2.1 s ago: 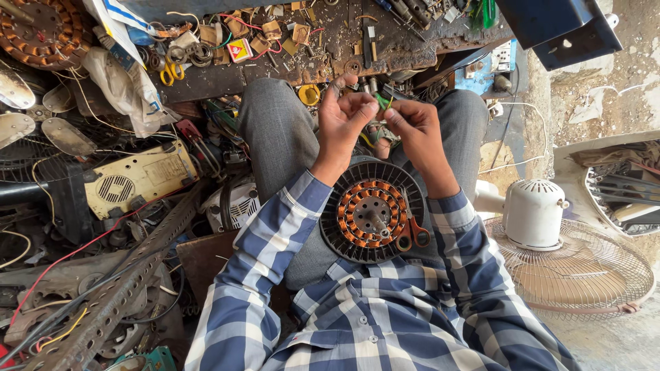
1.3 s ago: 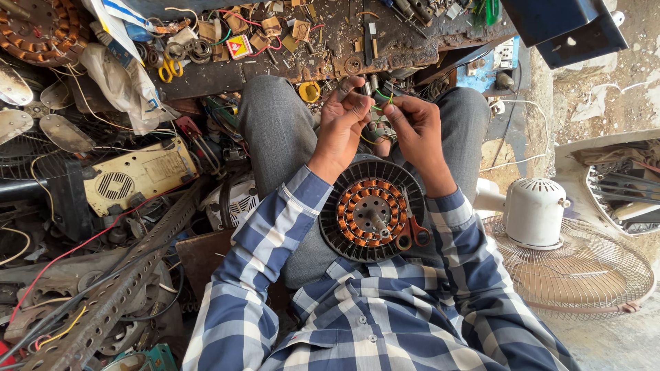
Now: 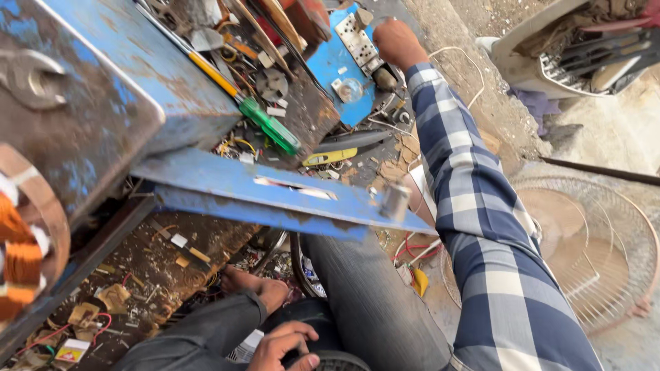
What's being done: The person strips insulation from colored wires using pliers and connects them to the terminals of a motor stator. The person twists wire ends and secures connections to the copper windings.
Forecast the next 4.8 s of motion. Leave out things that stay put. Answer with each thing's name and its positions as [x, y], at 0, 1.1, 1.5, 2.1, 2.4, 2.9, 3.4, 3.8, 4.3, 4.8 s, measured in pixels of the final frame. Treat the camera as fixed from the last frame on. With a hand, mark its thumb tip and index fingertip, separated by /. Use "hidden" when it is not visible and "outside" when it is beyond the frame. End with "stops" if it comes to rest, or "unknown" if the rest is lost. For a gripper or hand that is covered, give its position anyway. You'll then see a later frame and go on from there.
green and yellow wires: hidden hidden [407, 36] [328, 304] [277, 368] [261, 367] [262, 367] [263, 361] [275, 344] [275, 348]
copper-wound stator in black housing: [332, 363] [322, 364] outside outside stops
left hand: [315, 359]/[299, 358] [308, 363]/[290, 358] [306, 354]/[292, 348] [290, 347]/[288, 330] outside/[253, 358] outside outside outside [271, 359]/[268, 346] outside
right hand: [379, 42]/[376, 44] [387, 34]/[384, 34] [409, 45]/[407, 51] [368, 268]/[357, 275] [289, 346]/[284, 347] [270, 366]/[269, 360] [271, 355]/[275, 352] [272, 352]/[275, 354] [283, 346]/[280, 347] [284, 335]/[277, 336]

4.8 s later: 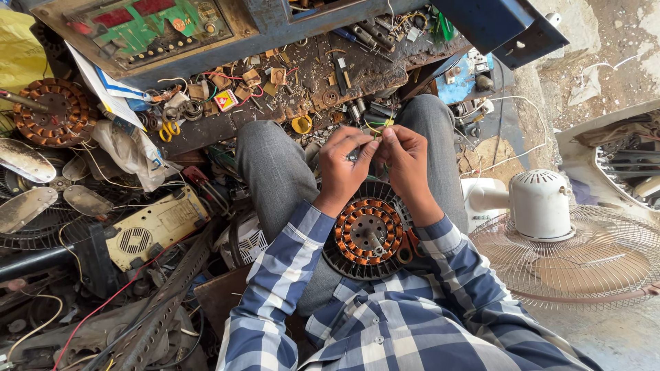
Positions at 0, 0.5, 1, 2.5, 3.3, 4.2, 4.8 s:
left hand: [375, 141]/[371, 136] [364, 133]/[366, 125] [377, 141]/[379, 138] [369, 164]/[366, 156] [361, 215]/[351, 219] [367, 217]/[357, 224] [368, 215]/[358, 226]
right hand: [388, 130]/[377, 135] [385, 130]/[372, 140] [389, 127]/[375, 127] [498, 79]/[503, 83] [475, 79]/[478, 83] [473, 85]/[474, 89] [475, 78]/[475, 83]

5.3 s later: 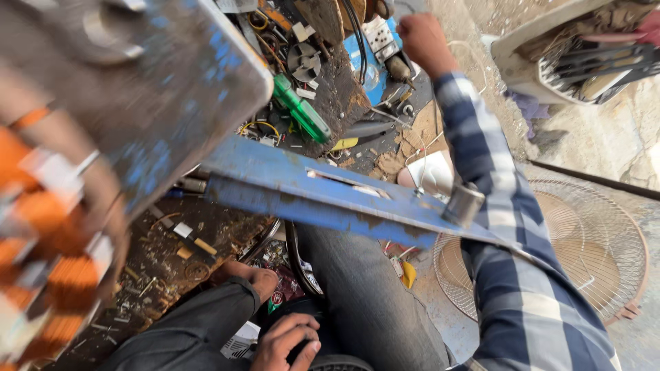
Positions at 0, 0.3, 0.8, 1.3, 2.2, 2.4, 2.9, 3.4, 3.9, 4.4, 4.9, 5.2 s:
green and yellow wires: hidden [426, 129] outside outside outside outside outside outside outside outside outside outside
copper-wound stator in black housing: [335, 365] outside outside stops
left hand: [315, 345]/[311, 341] [311, 362]/[307, 358] outside outside outside outside outside outside outside outside outside outside
right hand: [396, 27]/[401, 30] [439, 106]/[435, 124] outside outside outside outside outside outside outside outside outside outside

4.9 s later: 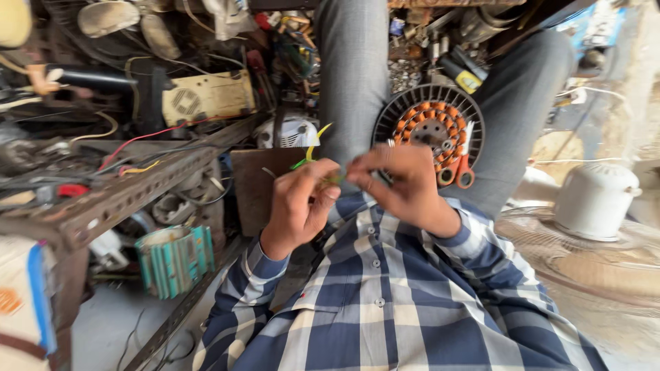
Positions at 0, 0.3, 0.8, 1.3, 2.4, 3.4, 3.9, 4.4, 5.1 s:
green and yellow wires: [318, 160] [343, 122] [314, 88] [314, 95] [391, 91] [347, 181] [363, 171] [368, 177] [362, 174]
red wire: hidden hidden outside outside [592, 101] [364, 184] [382, 201] hidden hidden
left hand: [338, 182]/[334, 174] [375, 138]/[371, 138] [338, 105]/[337, 109] [326, 109]/[328, 119] [381, 131]/[388, 133] [302, 195]/[306, 195] [364, 203]/[365, 196] [388, 208]/[386, 205] [390, 210]/[393, 207]
right hand: [352, 176]/[354, 170] [400, 120]/[399, 114] outside outside outside/[649, 86] [406, 250]/[408, 240] [412, 228]/[418, 221] [395, 215]/[401, 205] [407, 207]/[411, 210]

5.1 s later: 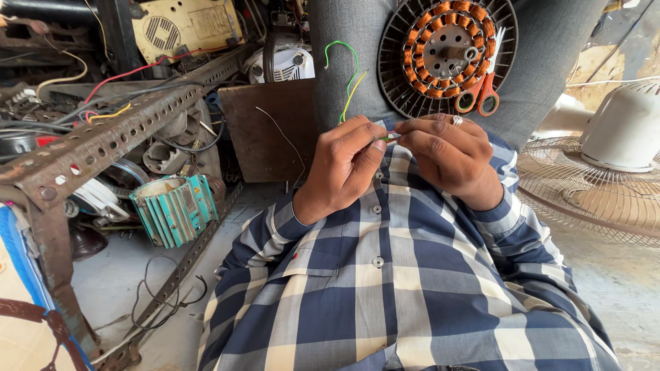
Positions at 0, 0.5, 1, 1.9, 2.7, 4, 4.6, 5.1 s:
green and yellow wires: [349, 98] [343, 97] [359, 103] [361, 97] [370, 95] hidden [481, 120] [514, 71]
red wire: hidden [328, 118] [353, 110] [353, 104] [359, 108] hidden [487, 120] [514, 70]
left hand: [382, 138]/[387, 135] [389, 145]/[390, 136] [392, 155]/[395, 145] [401, 154]/[401, 144] [400, 161]/[409, 151] [505, 152]/[504, 142] [444, 109]/[414, 121] [432, 73]/[416, 71]
right hand: [403, 133]/[407, 136] [403, 144]/[413, 144] [407, 157]/[412, 145] [411, 143]/[407, 160] [415, 162]/[422, 165] [489, 161]/[489, 173] [513, 125]/[518, 124] [534, 85]/[543, 78]

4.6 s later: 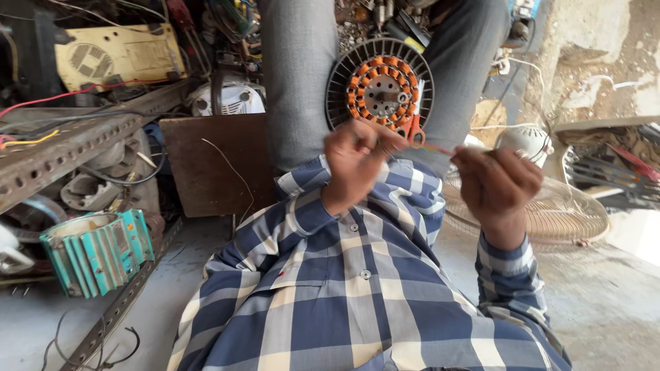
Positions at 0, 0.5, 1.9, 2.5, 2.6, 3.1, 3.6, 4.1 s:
green and yellow wires: [428, 148] [451, 108] [473, 76] [491, 104] [490, 94] [451, 70] [391, 4] [435, 49]
red wire: [433, 148] [452, 107] hidden [481, 96] [481, 89] [444, 60] outside [431, 49]
copper-wound stator in black housing: [382, 95] [382, 95] [384, 87] [383, 85] [383, 85] [395, 87] [396, 87] [391, 89]
left hand: [398, 139]/[372, 149] [385, 107]/[371, 105] [398, 96]/[402, 70] [398, 89]/[401, 61] [398, 90]/[401, 64] [402, 62]/[407, 52] [397, 55]/[401, 50] [411, 94]/[414, 82]
right hand: [453, 153]/[457, 151] [468, 120]/[474, 115] [419, 96]/[432, 95] [417, 98]/[420, 82] [421, 99]/[418, 83] [437, 152]/[449, 144] [409, 142]/[430, 114] [421, 144]/[430, 110]

